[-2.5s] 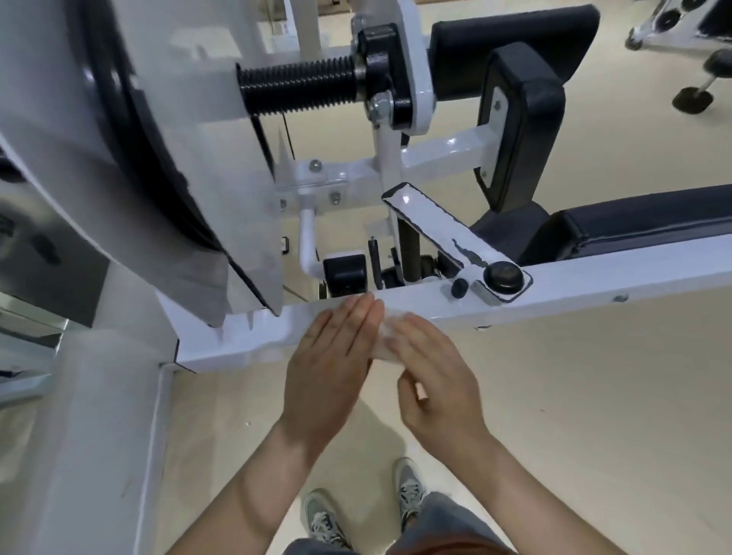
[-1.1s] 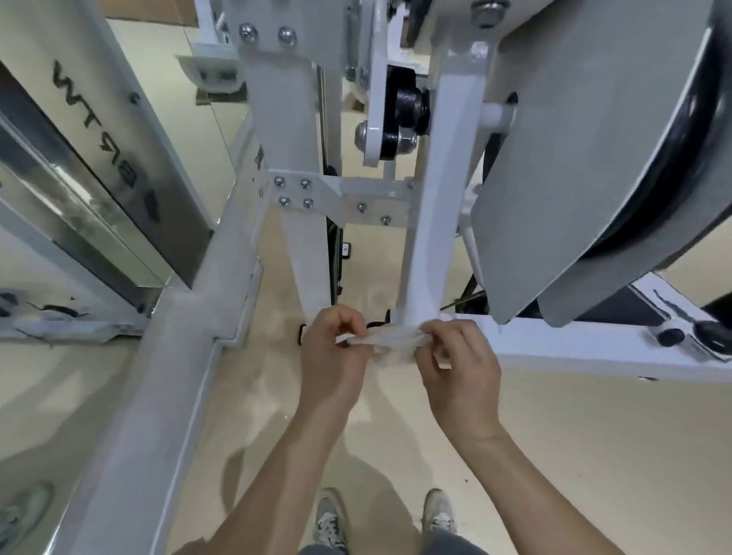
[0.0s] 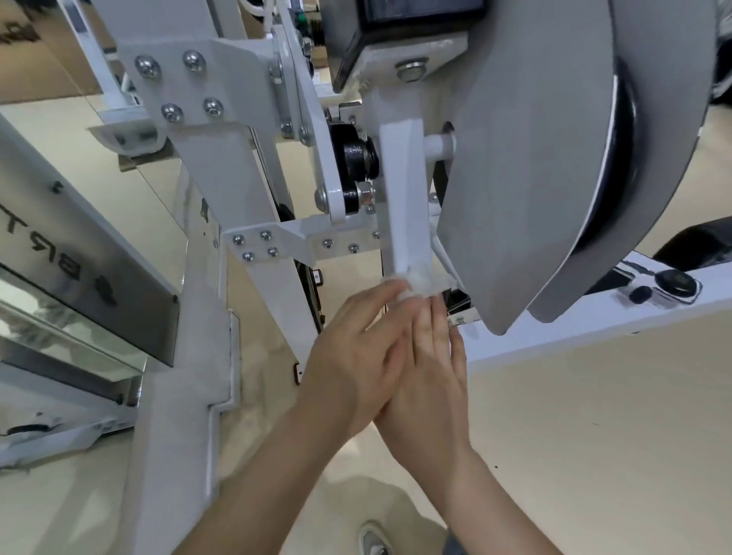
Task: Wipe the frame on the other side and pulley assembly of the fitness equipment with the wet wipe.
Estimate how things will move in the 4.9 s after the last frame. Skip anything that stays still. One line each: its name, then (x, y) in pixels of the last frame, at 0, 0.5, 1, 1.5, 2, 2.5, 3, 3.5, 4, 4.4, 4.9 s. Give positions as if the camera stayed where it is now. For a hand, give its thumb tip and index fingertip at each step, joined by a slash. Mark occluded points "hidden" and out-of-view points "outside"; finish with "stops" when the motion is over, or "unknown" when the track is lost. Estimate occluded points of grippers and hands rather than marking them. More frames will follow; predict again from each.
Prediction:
white wet wipe: (421, 279) (443, 263) (401, 273) (440, 231) (391, 281) (360, 329) (371, 318) (392, 328) (408, 266) (396, 257) (383, 248)
left hand: (391, 319)/(408, 296) (354, 310)/(390, 271) (324, 263)/(352, 223) (374, 270)/(396, 247) (374, 271)/(386, 272) (328, 298)/(336, 291) (374, 318)/(376, 288) (384, 324)/(381, 302) (386, 254)/(368, 250) (343, 274)/(340, 267) (349, 280)/(364, 265)
right hand: (387, 354)/(409, 297) (376, 325)/(407, 272) (374, 330)/(381, 267) (382, 294)/(406, 229) (399, 301)/(406, 246) (395, 299)/(380, 307) (399, 262)/(400, 293) (389, 259)/(403, 309) (390, 291)/(426, 258) (377, 206)/(430, 177) (394, 247)/(439, 206)

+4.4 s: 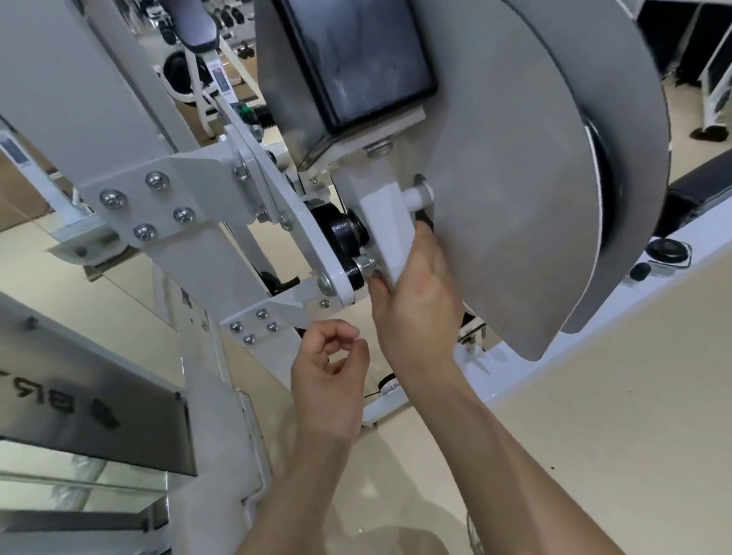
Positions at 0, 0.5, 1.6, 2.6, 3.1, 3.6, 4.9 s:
white wet wipe: (406, 311) (389, 303) (452, 418) (624, 322) (683, 288) (728, 260) outside
left hand: (358, 341)/(355, 337) (365, 345)/(377, 326) (423, 428)/(432, 431) (603, 340)/(607, 348) (606, 340)/(619, 311) (698, 292)/(711, 267) outside
right hand: (372, 266)/(413, 225) (399, 298)/(431, 249) (483, 433)/(466, 416) (622, 329)/(617, 319) (642, 301)/(668, 276) (644, 276)/(699, 252) outside

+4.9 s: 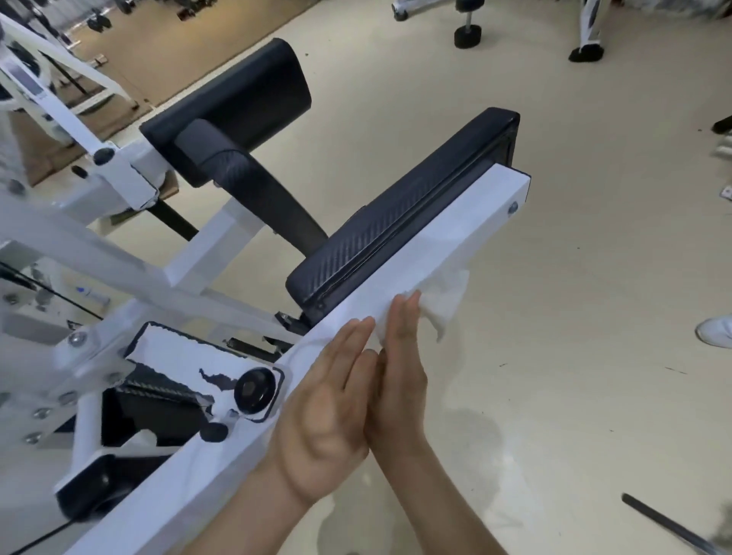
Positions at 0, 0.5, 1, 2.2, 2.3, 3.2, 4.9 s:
white wet wipe: (438, 298) (262, 512) outside (318, 444) (310, 438) (253, 456) hidden
left hand: (360, 381)/(375, 347) outside/(238, 543) outside (298, 439)/(295, 453) (292, 440)/(292, 447) (227, 442)/(231, 441) unknown
right hand: (373, 337)/(403, 286) (273, 516)/(242, 497) (283, 547)/outside (330, 412)/(335, 420) (323, 404)/(329, 411) (254, 456)/(257, 456) (231, 435)/(236, 416)

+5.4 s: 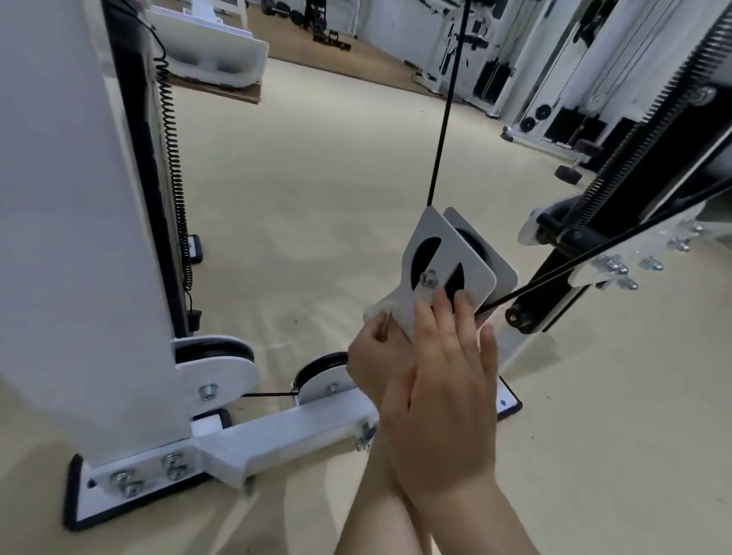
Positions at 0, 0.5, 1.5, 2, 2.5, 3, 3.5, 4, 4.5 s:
white wet wipe: hidden (409, 286) (431, 269) (412, 237) (438, 242) (464, 214) (448, 207) (490, 295) (432, 298)
white double pulley assembly: (429, 292) (436, 295) (447, 289) (424, 300) (438, 307) (453, 305) (421, 304) (455, 268) (431, 284)
right hand: (425, 359)/(423, 301) (458, 343)/(468, 294) (455, 320)/(466, 347) (427, 209)/(398, 150) (467, 223)/(443, 235) (482, 215)/(471, 213) (480, 273)/(457, 272) (423, 348)/(415, 321) (416, 355)/(399, 345)

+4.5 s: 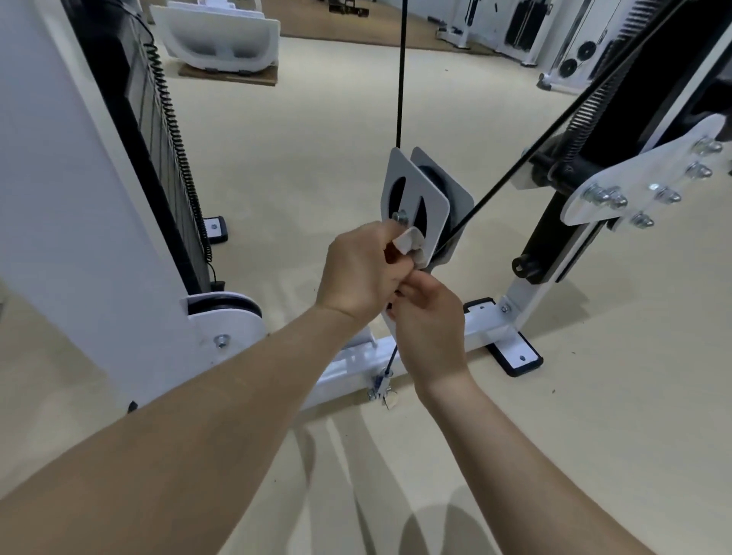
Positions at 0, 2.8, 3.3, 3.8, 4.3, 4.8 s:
white wet wipe: (409, 244) (366, 298) (383, 287) (362, 271) (386, 247) (419, 280)
white double pulley assembly: (417, 235) (396, 245) (402, 248) (390, 247) (400, 247) (412, 247)
left hand: (406, 253)/(404, 258) (366, 301)/(368, 293) (386, 297)/(384, 293) (362, 273)/(367, 274) (382, 242)/(384, 236) (416, 276)/(420, 270)
right hand: (399, 300)/(382, 291) (380, 323)/(387, 306) (390, 326)/(389, 319) (389, 332)/(382, 296) (405, 321)/(390, 297) (429, 311)/(416, 290)

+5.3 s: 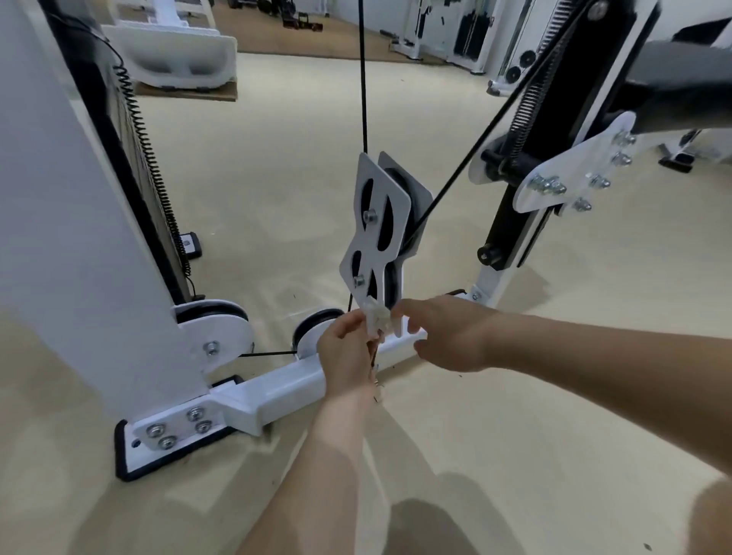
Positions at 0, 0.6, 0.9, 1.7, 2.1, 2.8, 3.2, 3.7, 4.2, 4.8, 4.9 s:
white wet wipe: (376, 317) (441, 314) (474, 313) (404, 174) (379, 169) (380, 230) (402, 223) (423, 240) (360, 231) (382, 313) (394, 295)
white double pulley assembly: (376, 244) (379, 247) (379, 247) (370, 265) (364, 248) (372, 246) (355, 249) (370, 248) (338, 244) (327, 247) (335, 245)
left hand: (374, 328)/(376, 315) (460, 351)/(475, 351) (463, 316)/(468, 309) (415, 182)/(445, 187) (409, 212)/(388, 242) (436, 234)/(407, 180) (392, 236)/(373, 184) (392, 205)/(390, 200) (456, 283)/(433, 240) (400, 299)/(377, 260) (402, 292)/(386, 257)
right hand: (419, 337)/(392, 318) (456, 340)/(451, 330) (465, 317)/(465, 307) (406, 198)/(405, 206) (374, 179)/(381, 174) (385, 241)/(374, 223) (407, 227)/(398, 210) (427, 236)/(416, 228) (369, 243)/(359, 232) (383, 323)/(401, 339) (397, 303)/(392, 308)

